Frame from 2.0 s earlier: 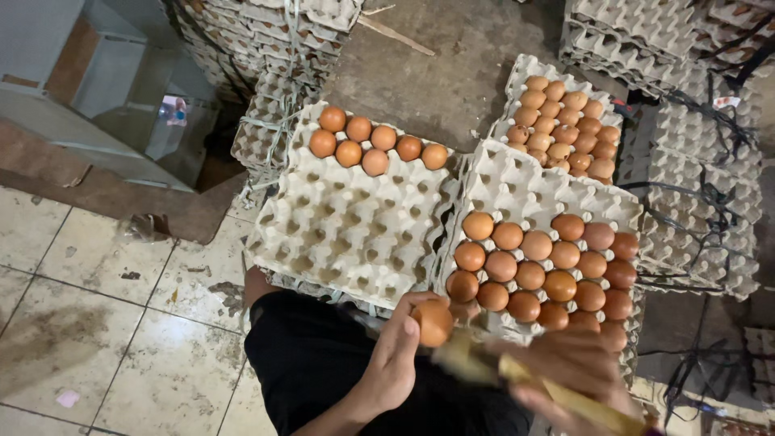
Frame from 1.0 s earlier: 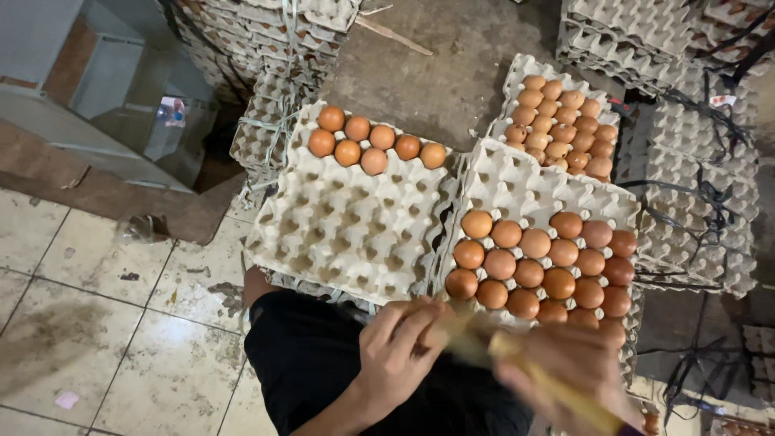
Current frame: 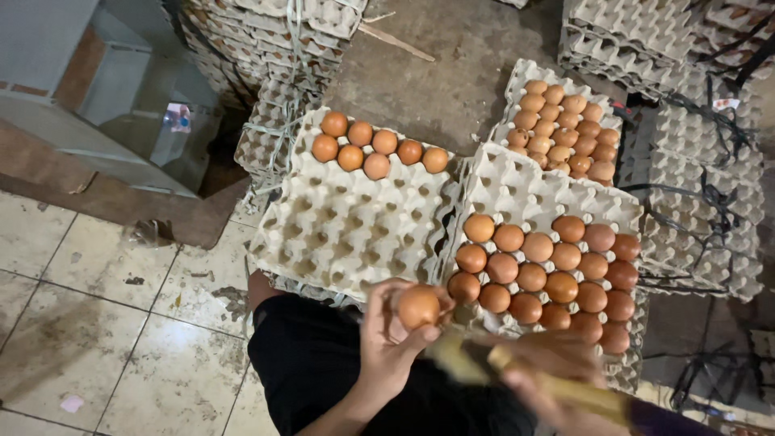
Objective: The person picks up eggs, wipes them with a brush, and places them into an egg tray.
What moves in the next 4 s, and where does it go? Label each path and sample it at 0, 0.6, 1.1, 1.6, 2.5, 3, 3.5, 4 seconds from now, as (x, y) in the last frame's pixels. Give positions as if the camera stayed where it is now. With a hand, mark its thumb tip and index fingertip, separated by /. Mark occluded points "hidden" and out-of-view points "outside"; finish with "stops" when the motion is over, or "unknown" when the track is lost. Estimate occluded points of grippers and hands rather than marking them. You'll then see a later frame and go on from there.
brush with yellow and purple handle: (563, 388) (563, 362) (585, 388) (593, 388) (574, 352) (480, 314) (549, 199) (548, 199)
brown egg: (418, 308) (439, 328) (437, 324) (437, 315) (430, 309) (459, 296) (541, 216) (540, 214)
left hand: (438, 332)/(415, 292) (460, 351)/(424, 292) (447, 358)/(441, 296) (454, 335)/(437, 291) (441, 324)/(436, 291) (460, 303)/(457, 273) (393, 184)/(375, 155) (392, 166)/(377, 145)
right hand: (506, 373)/(489, 354) (526, 338)/(509, 302) (527, 382)/(509, 329) (524, 368)/(505, 323) (527, 332)/(510, 301) (454, 319)/(476, 283) (539, 226)/(569, 230) (528, 216)/(564, 216)

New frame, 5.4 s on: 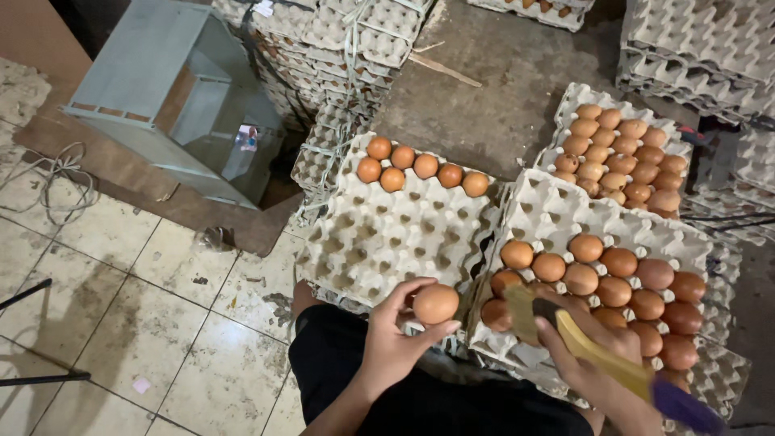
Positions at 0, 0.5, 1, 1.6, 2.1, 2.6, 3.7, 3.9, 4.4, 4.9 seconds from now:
brush with yellow and purple handle: (596, 355) (591, 404) (604, 391) (622, 394) (604, 423) (611, 410) (611, 426) (587, 397) (594, 393) (623, 392)
pale brown egg: (435, 303) (454, 320) (451, 325) (461, 337) (466, 332) (479, 347) (468, 339) (465, 338) (472, 345) (482, 366)
left hand: (454, 325)/(436, 288) (460, 335)/(455, 300) (441, 350)/(466, 304) (461, 369)/(459, 326) (460, 360)/(467, 317) (472, 377)/(482, 328) (483, 356)/(469, 319) (479, 348)/(468, 317) (482, 364)/(477, 330) (485, 407)/(483, 346)
right hand: (539, 329)/(543, 295) (506, 373)/(498, 359) (521, 370)/(501, 348) (533, 377)/(509, 350) (533, 391)/(519, 351) (538, 377)/(531, 346) (523, 387)/(512, 371) (526, 363)/(523, 329) (534, 357)/(531, 343) (542, 380)/(520, 347)

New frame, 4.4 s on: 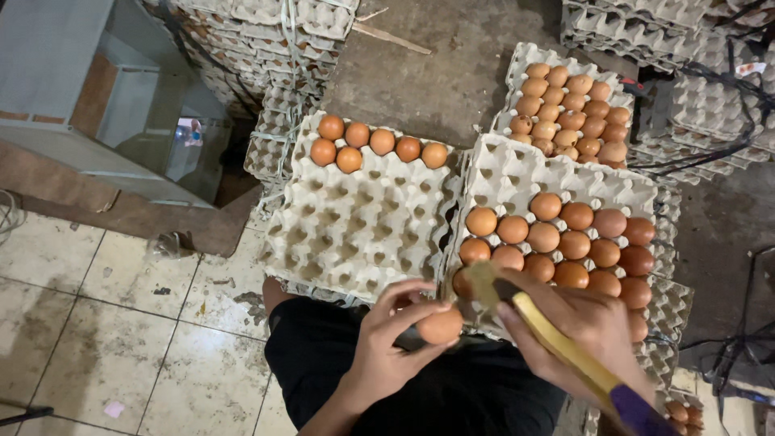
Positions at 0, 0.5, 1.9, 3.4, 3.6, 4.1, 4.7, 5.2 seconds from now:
brush with yellow and purple handle: (563, 349) (589, 345) (546, 384) (629, 396) (574, 386) (591, 354) (578, 366) (584, 379)
pale brown egg: (440, 323) (451, 344) (421, 311) (435, 333) (436, 344) (443, 338) (443, 322) (447, 321)
left hand: (455, 336)/(447, 304) (461, 379)/(454, 319) (413, 333)/(421, 295) (456, 367)/(440, 307) (448, 382)/(441, 296) (453, 371)/(454, 305) (465, 343)/(448, 297) (459, 341)/(444, 297)
right hand: (504, 323)/(500, 309) (513, 345)/(490, 314) (482, 371)/(471, 344) (552, 366)/(537, 323) (512, 375)/(495, 340) (523, 348)/(511, 329) (514, 337)/(516, 316) (509, 365)/(487, 334)

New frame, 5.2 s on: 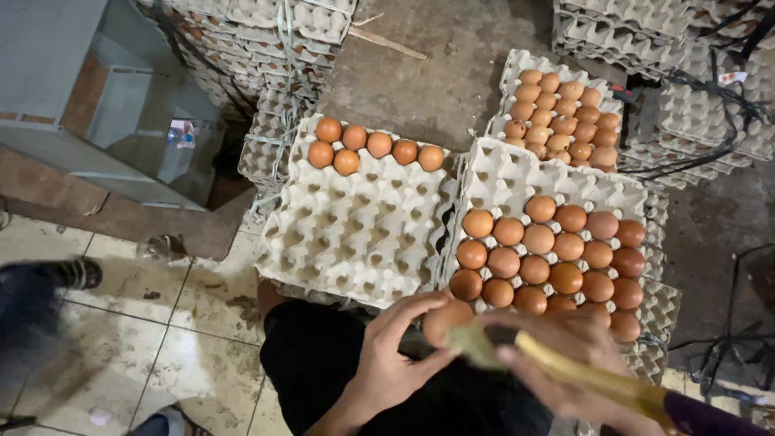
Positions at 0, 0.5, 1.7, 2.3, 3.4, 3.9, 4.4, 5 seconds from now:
brush with yellow and purple handle: (581, 377) (510, 394) (485, 386) (483, 380) (554, 384) (589, 407) (595, 398) (596, 411)
pale brown egg: (447, 322) (490, 217) (515, 201) stops
orange-brown egg: (346, 161) (346, 161) (346, 161) (351, 160) (403, 274) (458, 328) (464, 322) (473, 320)
left hand: (458, 342)/(443, 298) (499, 233)/(492, 192) (514, 206)/(509, 201) (363, 165)/(341, 146) (390, 260)/(408, 254) (447, 316)/(466, 314) (486, 345)/(472, 295) (477, 332)/(475, 301)
right hand: (508, 365)/(486, 334) (463, 372)/(457, 349) (457, 372)/(455, 353) (460, 369)/(456, 350) (502, 349)/(494, 318) (508, 370)/(489, 342) (531, 349)/(517, 328) (520, 361)/(504, 339)

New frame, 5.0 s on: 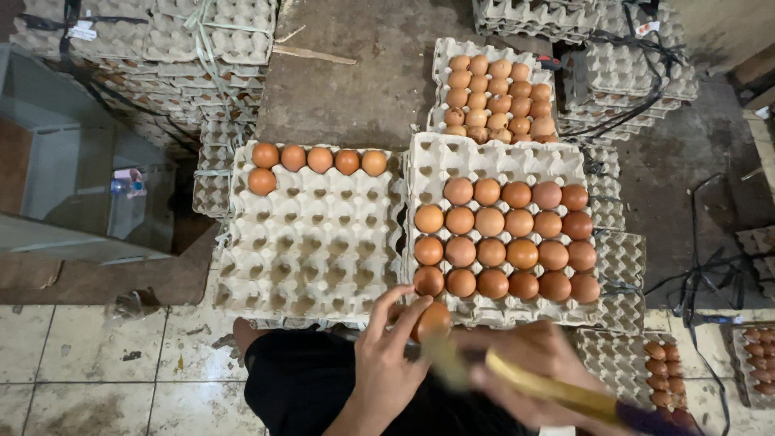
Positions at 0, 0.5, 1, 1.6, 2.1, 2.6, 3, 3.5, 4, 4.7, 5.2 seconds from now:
brush with yellow and purple handle: (551, 389) (538, 363) (553, 373) (585, 394) (553, 411) (580, 342) (586, 373) (566, 388) (529, 369) (513, 407) (580, 368)
orange-brown egg: (432, 321) (429, 325) (425, 339) (431, 339) (429, 333) (435, 345) (410, 323) (402, 321) (393, 319) (405, 324) (391, 331)
left hand: (439, 331)/(430, 302) (448, 328)/(429, 307) (445, 369)/(438, 302) (455, 366)/(439, 313) (443, 331)/(432, 306) (458, 367)/(441, 316) (390, 335)/(422, 300) (412, 347)/(395, 305) (416, 345)/(386, 303) (430, 331)/(403, 317) (367, 335)/(414, 302)
right hand: (475, 355)/(459, 335) (484, 333)/(476, 310) (494, 371)/(469, 346) (501, 395)/(470, 369) (479, 390)/(448, 361) (508, 309)/(500, 276) (495, 351)/(475, 322) (483, 366)/(468, 336) (469, 340)/(463, 307) (459, 382)/(444, 351) (489, 354)/(469, 323)

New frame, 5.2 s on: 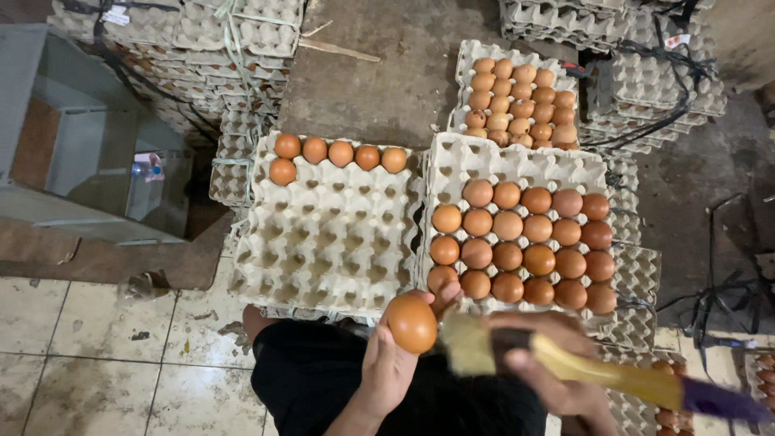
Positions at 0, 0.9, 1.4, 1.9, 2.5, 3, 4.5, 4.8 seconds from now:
brush with yellow and purple handle: (599, 373) (512, 389) (511, 382) (497, 375) (495, 376) (539, 340) (569, 379) (567, 367)
orange-brown egg: (411, 323) (453, 187) (449, 186) stops
brown egg: (282, 172) (282, 172) (282, 172) (277, 170) (311, 199) (420, 312) (421, 317) (426, 318)
left hand: (384, 327)/(431, 298) (462, 198)/(447, 170) (454, 198)/(446, 174) (300, 170)/(274, 155) (314, 201)/(305, 180) (417, 312)/(432, 289) (444, 324)/(421, 300) (444, 321)/(428, 301)
right hand: (506, 354)/(486, 322) (467, 379)/(456, 357) (465, 367)/(453, 347) (457, 364)/(449, 344) (454, 361)/(446, 339) (480, 316)/(473, 293) (479, 371)/(455, 346) (484, 364)/(461, 342)

